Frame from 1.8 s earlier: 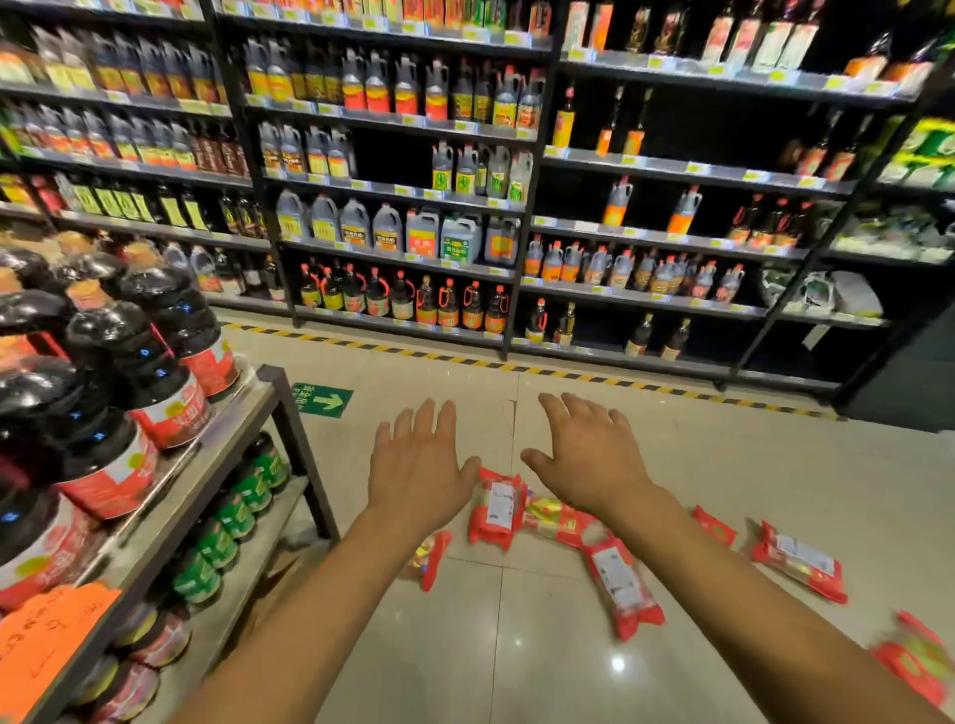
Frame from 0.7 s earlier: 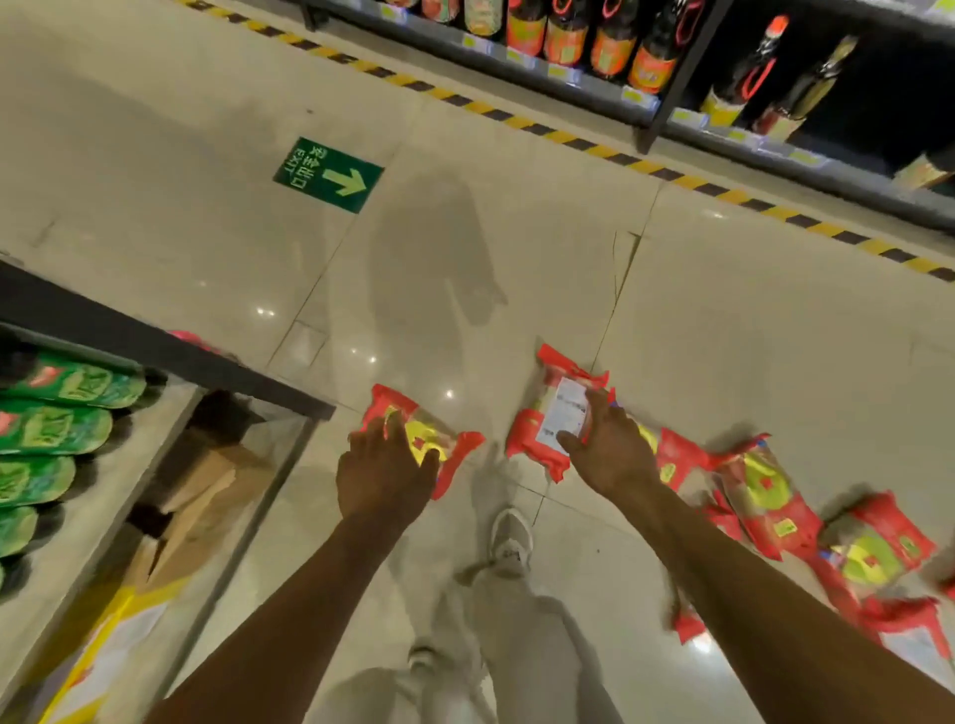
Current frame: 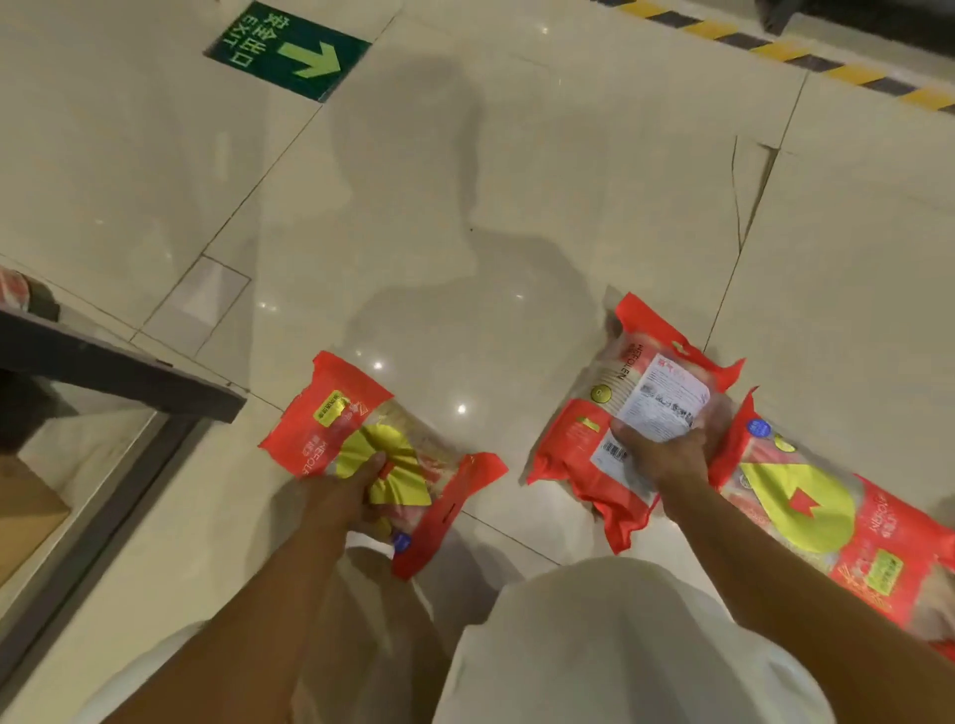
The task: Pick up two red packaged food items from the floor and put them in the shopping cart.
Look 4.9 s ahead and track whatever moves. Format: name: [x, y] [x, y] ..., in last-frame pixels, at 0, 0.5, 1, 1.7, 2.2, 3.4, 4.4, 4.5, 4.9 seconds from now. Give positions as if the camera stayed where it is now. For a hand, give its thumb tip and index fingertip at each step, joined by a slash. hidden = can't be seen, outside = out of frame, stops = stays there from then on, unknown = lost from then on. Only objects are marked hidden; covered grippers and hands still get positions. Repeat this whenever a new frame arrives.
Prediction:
red pack with gold emblem and white label: [382, 460] [256, 389] hidden hidden hidden hidden hidden hidden hidden
red pack with gold emblem and white label: [633, 419] [654, 320] hidden hidden hidden hidden hidden hidden hidden
left hand: [389, 465]/[380, 470] [269, 443]/[154, 380] unknown
right hand: [610, 427]/[667, 426] [652, 403]/[753, 307] unknown

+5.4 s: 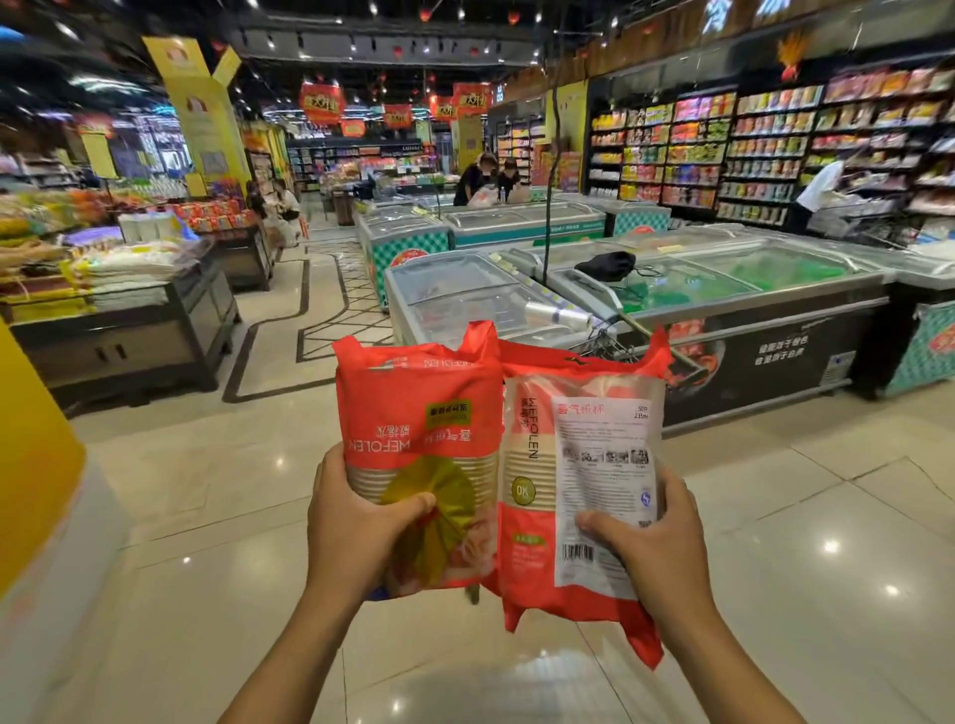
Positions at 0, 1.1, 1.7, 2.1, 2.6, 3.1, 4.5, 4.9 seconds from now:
red pack with gold emblem and white label: [421, 466] [520, 289] [519, 308] [526, 351] [528, 385] [532, 352] hidden hidden
red pack with gold emblem and white label: [580, 485] [588, 304] [585, 305] [579, 346] [570, 383] [565, 347] hidden hidden
left hand: [435, 491]/[372, 438] [525, 312]/[494, 295] [522, 323]/[503, 312] [529, 356]/[511, 352] [531, 385]/[509, 383] [522, 329]/[502, 330] [406, 451]/[375, 461] [538, 491]/[578, 525]
right hand: [571, 518]/[625, 464] [589, 327]/[612, 311] [585, 316]/[604, 309] [579, 352]/[591, 347] [572, 384]/[582, 380] [545, 324]/[551, 323] [402, 446]/[331, 448] [531, 479]/[472, 504]

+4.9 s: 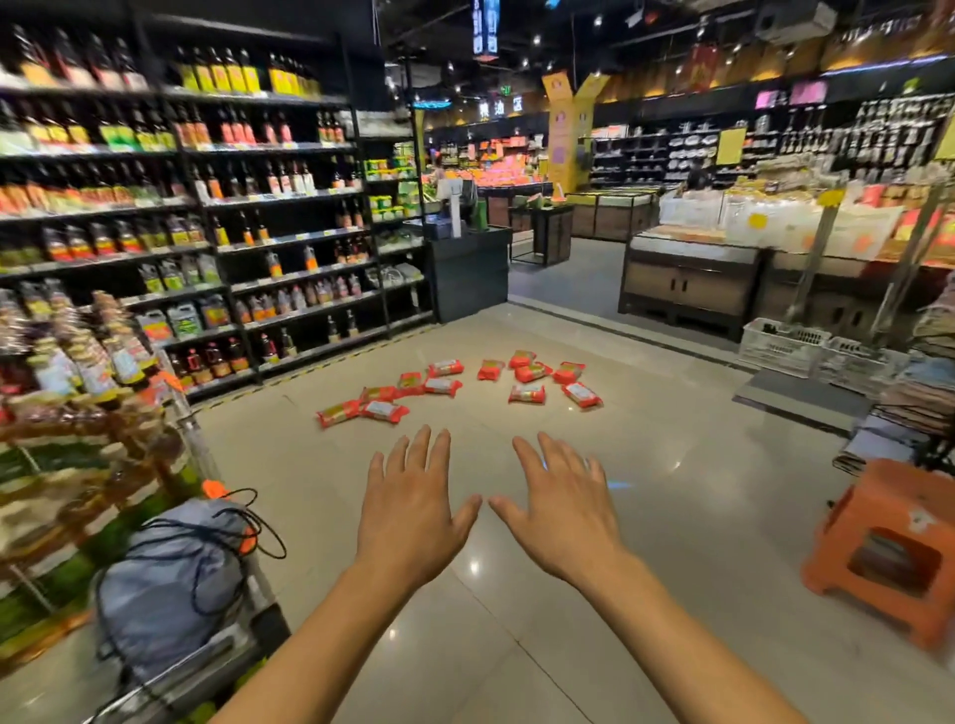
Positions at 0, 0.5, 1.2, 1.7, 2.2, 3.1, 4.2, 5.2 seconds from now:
left hand: [482, 483]/[441, 418] [456, 420]/[424, 377] [424, 353]/[398, 324] [413, 312]/[389, 290] [378, 295]/[358, 278] [338, 276]/[324, 264] [319, 271]/[312, 265] [342, 332]/[340, 330]
right hand: [490, 484]/[518, 428] [473, 421]/[494, 382] [439, 349]/[451, 326] [424, 307]/[428, 290] [387, 295]/[391, 282] [348, 275]/[354, 265] [329, 271]/[337, 265] [361, 335]/[370, 335]

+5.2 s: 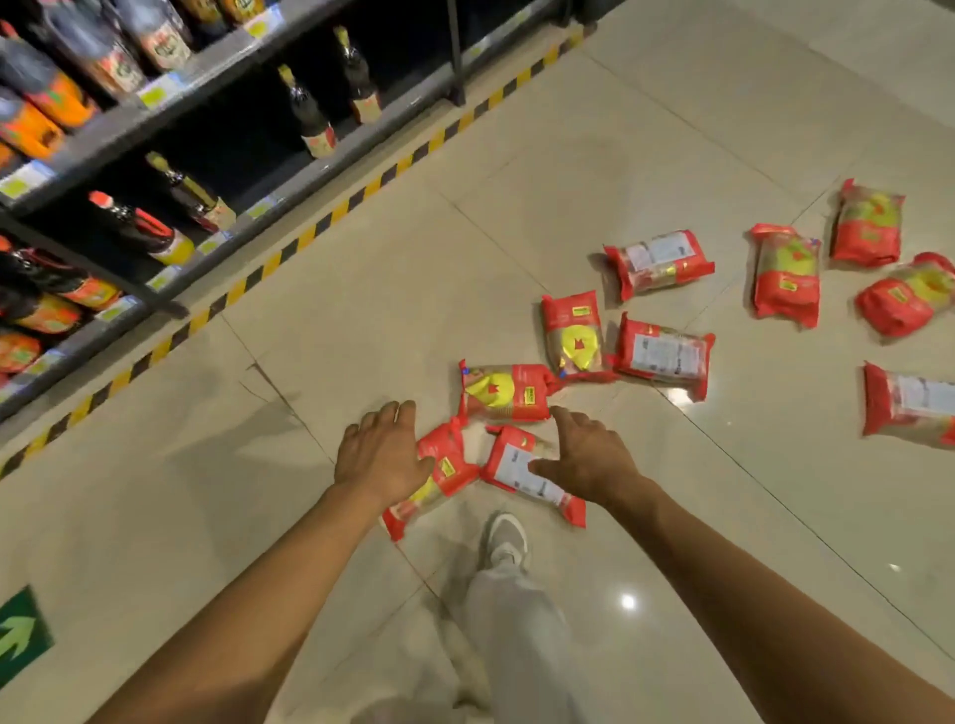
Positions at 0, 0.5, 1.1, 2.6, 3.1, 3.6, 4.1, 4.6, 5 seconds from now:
red pack with gold emblem and white label: [533, 473] [533, 473] [508, 466] hidden hidden hidden hidden hidden hidden
left hand: [431, 452]/[406, 397] [445, 473]/[429, 438] [438, 480]/[418, 456] unknown
right hand: [528, 464]/[552, 412] [519, 469]/[533, 429] [505, 473]/[524, 447] unknown

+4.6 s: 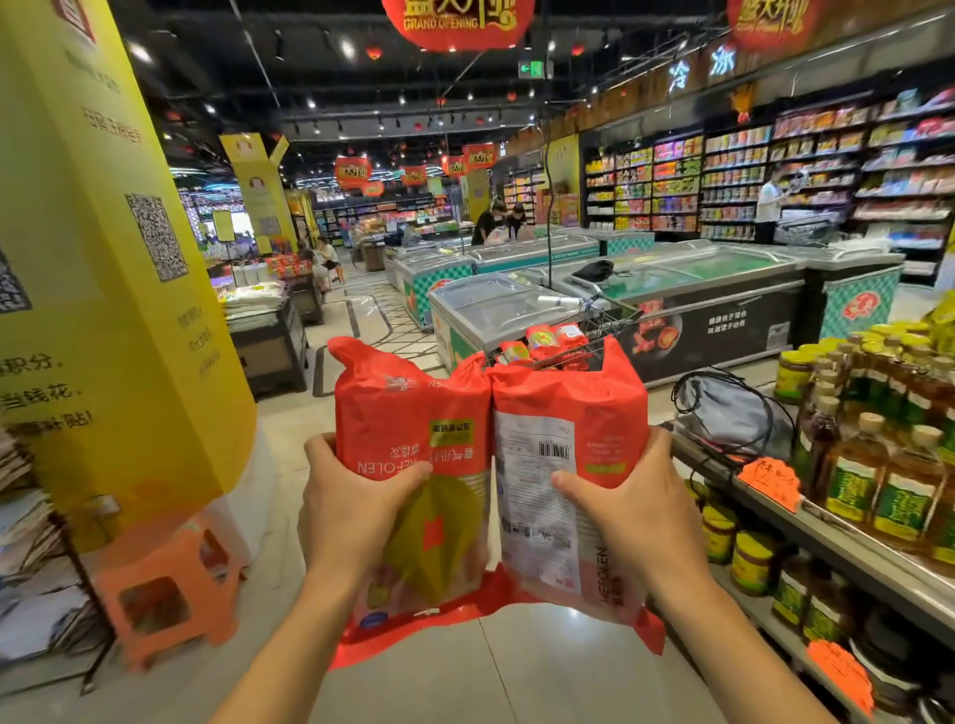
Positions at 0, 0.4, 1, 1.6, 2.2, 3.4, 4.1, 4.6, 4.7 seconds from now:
red pack with gold emblem and white label: [413, 496] [455, 424] [459, 360] [491, 331] [521, 302] [517, 292] [520, 315] [515, 343] [514, 348]
red pack with gold emblem and white label: [571, 487] [574, 402] [523, 336] [546, 313] [572, 285] [575, 273] [582, 284] [570, 309] [570, 314]
left hand: [435, 456]/[357, 434] [474, 383]/[416, 370] [461, 329]/[427, 321] [496, 302]/[469, 298] [529, 275]/[504, 274] [523, 268]/[505, 270] [531, 286]/[515, 290] [521, 311]/[510, 317] [520, 316]/[509, 323]
right hand: [551, 475]/[620, 443] [559, 396]/[611, 375] [517, 334]/[552, 322] [542, 310]/[570, 300] [566, 283]/[590, 274] [573, 271]/[589, 263] [580, 276]/[591, 277] [566, 299]/[574, 301] [566, 306]/[573, 304]

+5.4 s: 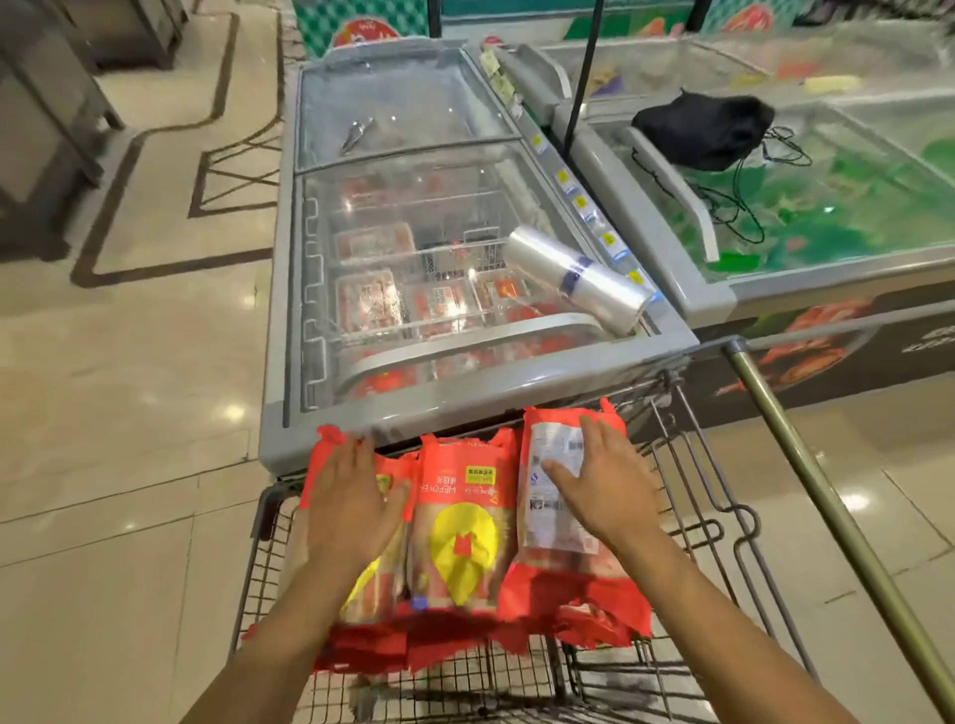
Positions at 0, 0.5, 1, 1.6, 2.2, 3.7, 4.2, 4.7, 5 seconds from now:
left hand: [405, 473]/[365, 444] [479, 663]/[381, 477] unknown
right hand: [544, 457]/[585, 413] [544, 714]/[589, 505] unknown

